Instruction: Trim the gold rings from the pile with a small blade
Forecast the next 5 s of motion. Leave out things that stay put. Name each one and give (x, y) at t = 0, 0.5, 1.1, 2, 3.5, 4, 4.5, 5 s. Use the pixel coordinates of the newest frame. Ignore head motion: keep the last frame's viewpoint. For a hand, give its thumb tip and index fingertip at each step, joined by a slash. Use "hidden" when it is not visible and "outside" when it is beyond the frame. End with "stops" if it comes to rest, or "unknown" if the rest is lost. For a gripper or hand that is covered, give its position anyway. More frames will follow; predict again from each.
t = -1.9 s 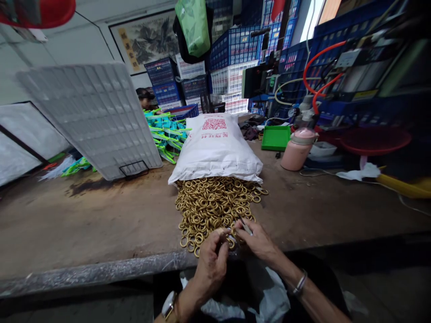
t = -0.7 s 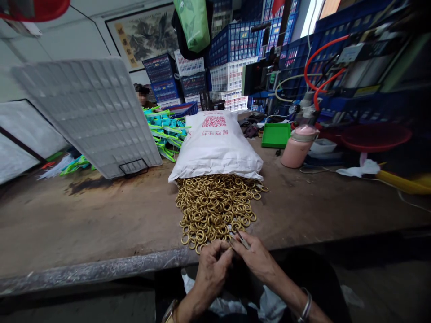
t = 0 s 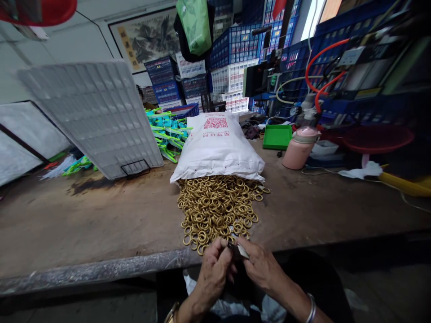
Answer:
small blade with white handle: (240, 249) (253, 229) (237, 224) (243, 225) (235, 228) (233, 228) (229, 233) (225, 233)
gold ring: (228, 246) (230, 263) (223, 271) hidden hidden hidden hidden hidden
gold ring: hidden hidden hidden (226, 226) (223, 230) (221, 231) (217, 231) (213, 232)
left hand: (232, 245)/(233, 255) (239, 262)/(245, 275) (223, 253)/(227, 267) (224, 228)/(225, 224) (223, 233)/(224, 241) (223, 228)/(222, 240) (216, 226)/(218, 238) (214, 228)/(217, 240)
right hand: (246, 257)/(238, 256) (257, 235)/(250, 233) (240, 225)/(239, 224) (231, 224)/(234, 230) (224, 226)/(230, 235) (223, 224)/(227, 235) (232, 237)/(226, 237) (236, 239)/(226, 234)

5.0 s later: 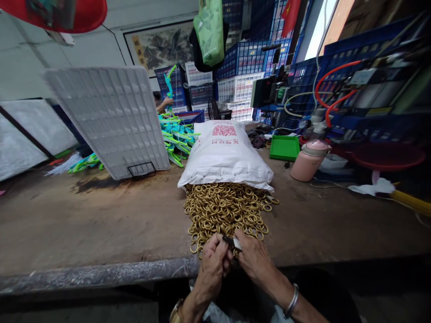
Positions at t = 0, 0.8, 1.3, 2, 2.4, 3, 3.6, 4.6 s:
gold ring: (225, 240) (225, 242) (225, 247) (225, 247) (226, 247) (228, 251) (227, 254) (223, 291)
left hand: (227, 236)/(228, 250) (222, 238)/(224, 248) (219, 236)/(222, 251) (223, 243)/(220, 246) (225, 242)/(227, 241) (228, 244)/(231, 252) (225, 246)/(229, 255) (222, 279)/(222, 293)
right hand: (246, 249)/(235, 244) (225, 241)/(229, 256) (228, 245)/(230, 254) (229, 241)/(234, 250) (229, 238)/(232, 247) (228, 238)/(232, 247) (229, 238)/(233, 249) (244, 244)/(238, 245)

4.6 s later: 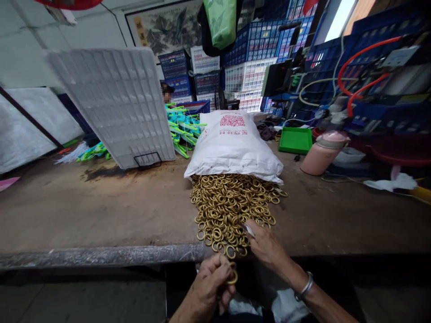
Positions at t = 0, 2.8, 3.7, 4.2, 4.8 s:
small blade with white handle: (249, 230) (268, 228) (266, 229) (264, 229) (264, 238)
right hand: (251, 234)/(245, 235) (258, 227)/(256, 233) (257, 227)/(257, 235) (255, 228)/(257, 236) (256, 233)/(256, 241)

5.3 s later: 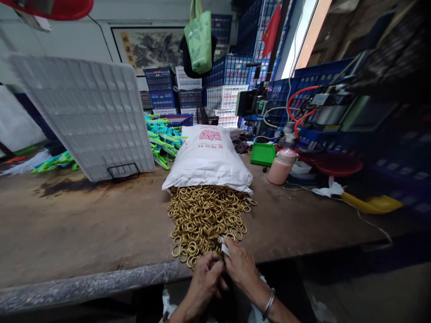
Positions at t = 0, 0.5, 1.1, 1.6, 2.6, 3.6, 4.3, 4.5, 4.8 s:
small blade with white handle: (224, 250) (235, 243) (233, 246) (232, 249) (229, 250) (231, 254) (228, 254) (228, 255) (221, 268)
gold ring: hidden (216, 247) (219, 252) (217, 257) (219, 279) hidden hidden hidden hidden
gold ring: hidden hidden hidden hidden hidden (216, 254) (216, 261) (214, 263) (210, 262)
left hand: (224, 260)/(225, 263) (220, 247)/(221, 244) (222, 255)/(228, 264) (219, 254)/(221, 267) (222, 274)/(226, 289) (221, 253)/(222, 263) (216, 260)/(217, 273) (214, 260)/(217, 271) (214, 261)/(212, 274)
right hand: (229, 254)/(223, 249) (236, 246)/(232, 245) (224, 244)/(225, 257) (222, 246)/(223, 256) (231, 253)/(226, 251) (223, 248)/(223, 254) (220, 249)/(222, 260) (221, 253)/(222, 260) (227, 272)/(219, 272)

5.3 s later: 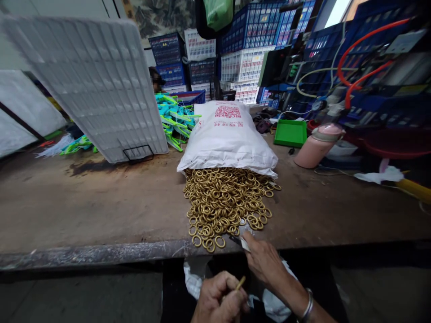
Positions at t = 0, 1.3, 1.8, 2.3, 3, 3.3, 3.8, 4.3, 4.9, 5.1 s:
small blade with white handle: (242, 243) (239, 245) (236, 246) (234, 252) (231, 260) (232, 261) (243, 245) (230, 267) stops
gold ring: hidden (228, 258) (226, 257) (225, 257) (218, 257) (219, 257) (225, 268) (219, 262) (215, 266) (216, 267)
left hand: (239, 279)/(239, 294) (225, 257)/(229, 254) (226, 255)/(229, 265) (225, 255)/(226, 267) (219, 254)/(218, 265) (221, 256)/(219, 268) (222, 268)/(222, 278) (218, 265)/(217, 277) stops
right hand: (250, 250)/(239, 243) (227, 252)/(231, 255) (226, 247)/(229, 261) unknown

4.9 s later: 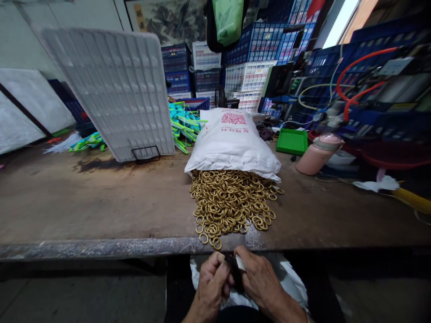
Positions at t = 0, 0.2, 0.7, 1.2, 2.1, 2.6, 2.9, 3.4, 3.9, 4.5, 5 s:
small blade with white handle: (238, 262) (237, 264) (240, 261) (220, 243) (230, 240) (240, 240) (241, 241) (241, 246) stops
gold ring: (225, 259) (226, 261) (228, 268) (189, 249) hidden hidden hidden hidden hidden hidden hidden
gold ring: hidden hidden hidden hidden (223, 239) (227, 245) (228, 243) (231, 241) (230, 241) (242, 249) (234, 246)
left hand: (229, 257)/(227, 271) (229, 260)/(228, 274) (223, 271)/(226, 288) (187, 247)/(189, 242) (226, 239)/(226, 248) (229, 244)/(231, 254) (232, 240)/(230, 254) (232, 239)/(231, 250) (233, 241)/(232, 253) (240, 250)/(240, 265) (236, 246)/(233, 259)
right hand: (248, 268)/(235, 264) (246, 273)/(234, 268) (247, 265)/(237, 262) (226, 245)/(222, 243) (234, 246)/(228, 244) (229, 236)/(233, 248) (230, 237)/(233, 246) (240, 247)/(237, 252) (248, 256)/(236, 251) (246, 249)/(239, 249) (243, 252)/(238, 255)

